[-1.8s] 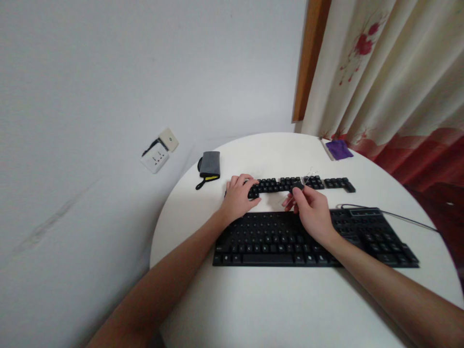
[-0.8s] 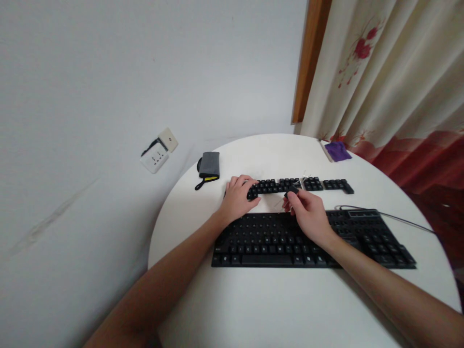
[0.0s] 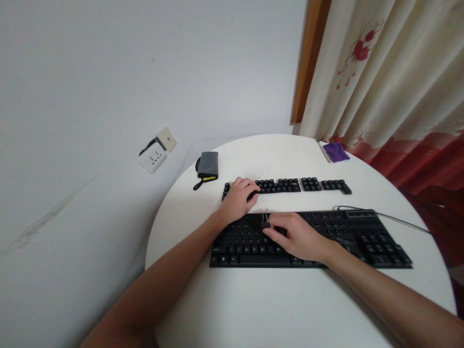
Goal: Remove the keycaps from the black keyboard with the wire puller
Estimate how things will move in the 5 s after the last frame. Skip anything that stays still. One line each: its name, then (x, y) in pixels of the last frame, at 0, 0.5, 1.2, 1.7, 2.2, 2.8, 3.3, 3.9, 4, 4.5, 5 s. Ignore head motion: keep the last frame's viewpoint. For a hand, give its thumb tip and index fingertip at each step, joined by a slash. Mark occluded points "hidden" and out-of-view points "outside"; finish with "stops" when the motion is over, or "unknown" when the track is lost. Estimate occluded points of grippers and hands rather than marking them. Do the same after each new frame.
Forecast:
wire keycap puller with black handle: (266, 225) (264, 221) (282, 198) stops
black keycap: hidden hidden (273, 214) (275, 209) (275, 213) (275, 214) (277, 215) (260, 197) stops
left hand: (257, 194)/(263, 192) (257, 195)/(263, 192) (263, 195)/(270, 195) (276, 215)/(276, 208) (277, 217)/(280, 213) (279, 219)/(281, 214) (279, 220)/(281, 214) (263, 201)/(262, 199) (262, 200)/(262, 198) (260, 199)/(261, 184) (259, 198)/(263, 184)
right hand: (265, 231)/(277, 241) (263, 226)/(278, 236) (278, 201)/(280, 214) (283, 197)/(282, 207) (282, 198)/(286, 211) (281, 199)/(286, 212) (281, 198)/(283, 212) stops

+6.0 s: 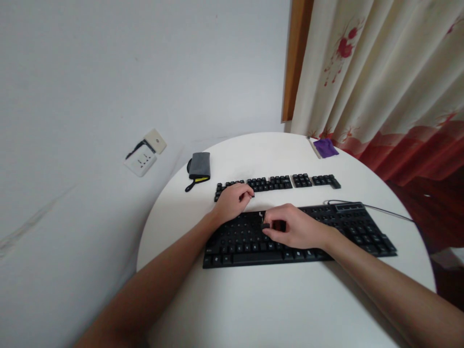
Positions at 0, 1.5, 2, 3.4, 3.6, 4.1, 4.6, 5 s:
wire keycap puller with black handle: (265, 225) (279, 190) (279, 191) (278, 193) (279, 191) (280, 189) (282, 188) (283, 185)
black keycap: hidden (268, 206) (267, 207) (266, 210) (263, 203) (256, 196) stops
left hand: (247, 195)/(253, 197) (257, 195)/(253, 198) (247, 201)/(254, 201) (268, 213)/(271, 210) (263, 203)/(266, 200) (260, 201)/(260, 198) (257, 198)/(259, 184) (256, 197)/(257, 181)
right hand: (267, 232)/(276, 236) (275, 192)/(273, 202) (274, 193)/(272, 203) (272, 193)/(272, 205) (273, 191)/(272, 203) (275, 189)/(273, 200) (276, 188)/(274, 199) (277, 187)/(275, 197)

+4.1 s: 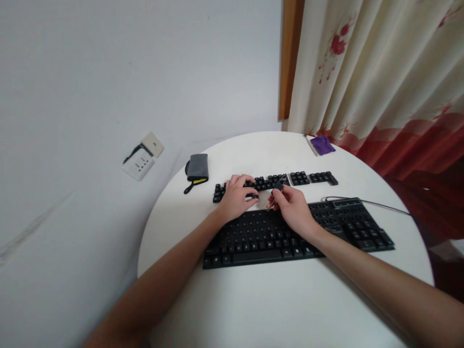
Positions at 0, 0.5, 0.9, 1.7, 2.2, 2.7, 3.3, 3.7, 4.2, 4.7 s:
wire keycap puller with black handle: (278, 188) (279, 187) (280, 184) (272, 220) (267, 217) (274, 191) (277, 189) (275, 191) (273, 193) (297, 169)
black keycap: hidden hidden hidden hidden hidden (264, 209) (266, 204) (266, 206) (266, 208) (258, 193)
left hand: (258, 200)/(258, 198) (255, 197)/(257, 183) (255, 196)/(255, 181) (258, 200)/(263, 201) (258, 200)/(263, 202) (261, 199)/(264, 197) (267, 208)/(269, 200) (267, 210)/(270, 205) (268, 212)/(270, 208) (265, 187)/(265, 182)
right hand: (272, 188)/(270, 199) (273, 187)/(271, 198) (274, 186)/(273, 196) (274, 228)/(272, 234) (265, 223)/(276, 231) (269, 195)/(270, 206) (271, 192)/(271, 200) (270, 194)/(272, 202) (268, 196)/(271, 207) (291, 171)/(288, 181)

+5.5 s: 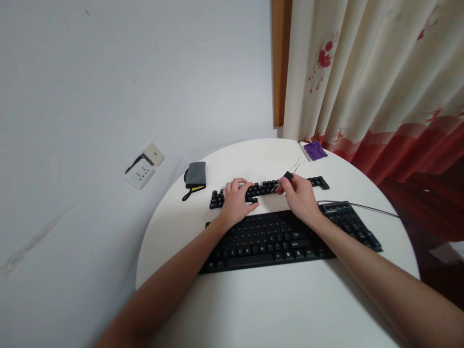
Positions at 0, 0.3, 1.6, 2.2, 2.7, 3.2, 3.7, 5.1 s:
wire keycap puller with black handle: (288, 176) (287, 177) (279, 182) (275, 188) (267, 214) (270, 221) (265, 218) (272, 192)
left hand: (257, 204)/(254, 187) (255, 202)/(251, 185) (254, 203)/(248, 182) (254, 202)/(247, 182) (249, 195)/(252, 186) (249, 195)/(253, 189) (250, 196)/(254, 191) (264, 209)/(268, 206)
right hand: (281, 178)/(280, 188) (280, 179)/(278, 188) (273, 184)/(273, 194) (269, 191)/(268, 200) (266, 222)/(268, 228) (269, 230)/(269, 236) (262, 226)/(273, 234) (266, 194)/(267, 206)

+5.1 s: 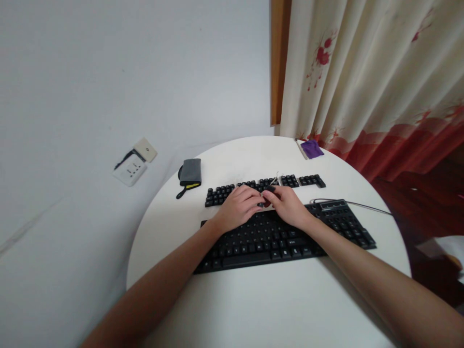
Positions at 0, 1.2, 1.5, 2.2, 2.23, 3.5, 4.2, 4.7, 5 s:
wire keycap puller with black handle: (270, 189) (296, 167) (299, 165) (299, 166) (298, 166) (278, 189) (275, 222) (270, 210) (283, 182)
black keycap: (261, 204) (253, 195) (258, 196) (256, 194) (255, 194) hidden hidden hidden hidden
left hand: (261, 207)/(265, 204) (262, 186)/(261, 182) (262, 200)/(262, 197) (258, 197)/(258, 178) (258, 197)/(258, 178) (254, 197)/(262, 180) (260, 197)/(267, 200) (259, 198)/(267, 201) (263, 195)/(265, 190)
right hand: (264, 192)/(264, 204) (288, 165)/(282, 179) (291, 164)/(285, 178) (290, 165)/(284, 179) (289, 165)/(284, 179) (272, 196)/(277, 209) (277, 233)/(291, 235) (263, 218)/(272, 229) (272, 181)/(271, 193)

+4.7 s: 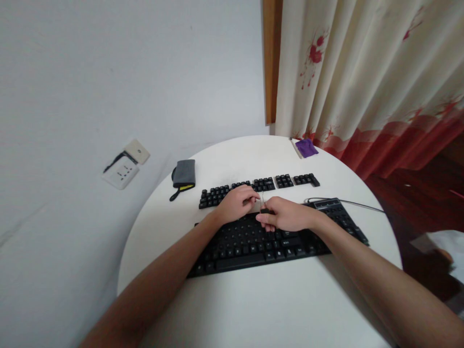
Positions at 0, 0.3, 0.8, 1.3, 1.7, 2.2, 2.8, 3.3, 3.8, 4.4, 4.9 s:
wire keycap puller with black handle: (264, 212) (277, 183) (273, 185) (274, 186) (289, 173) (290, 172) (287, 174) (277, 211) (272, 219) (271, 187) (272, 189)
black keycap: hidden (263, 199) (260, 199) (262, 203) (255, 198) (256, 196) (255, 193) hidden hidden hidden hidden
left hand: (253, 199)/(261, 202) (257, 196)/(259, 191) (262, 204)/(261, 198) (264, 206)/(266, 200) (259, 201)/(259, 198) (258, 200)/(257, 185) (256, 195)/(254, 181) (254, 195)/(259, 195) (254, 196)/(260, 197) (257, 196)/(262, 192) (262, 202)/(262, 189)
right hand: (256, 220)/(266, 230) (265, 182)/(265, 194) (263, 185)/(260, 195) (265, 185)/(265, 197) (279, 170)/(275, 180) (279, 169)/(275, 179) (277, 170)/(273, 182) (271, 220)/(272, 227) (269, 232)/(273, 239) (262, 190)/(267, 203) (261, 188)/(261, 199)

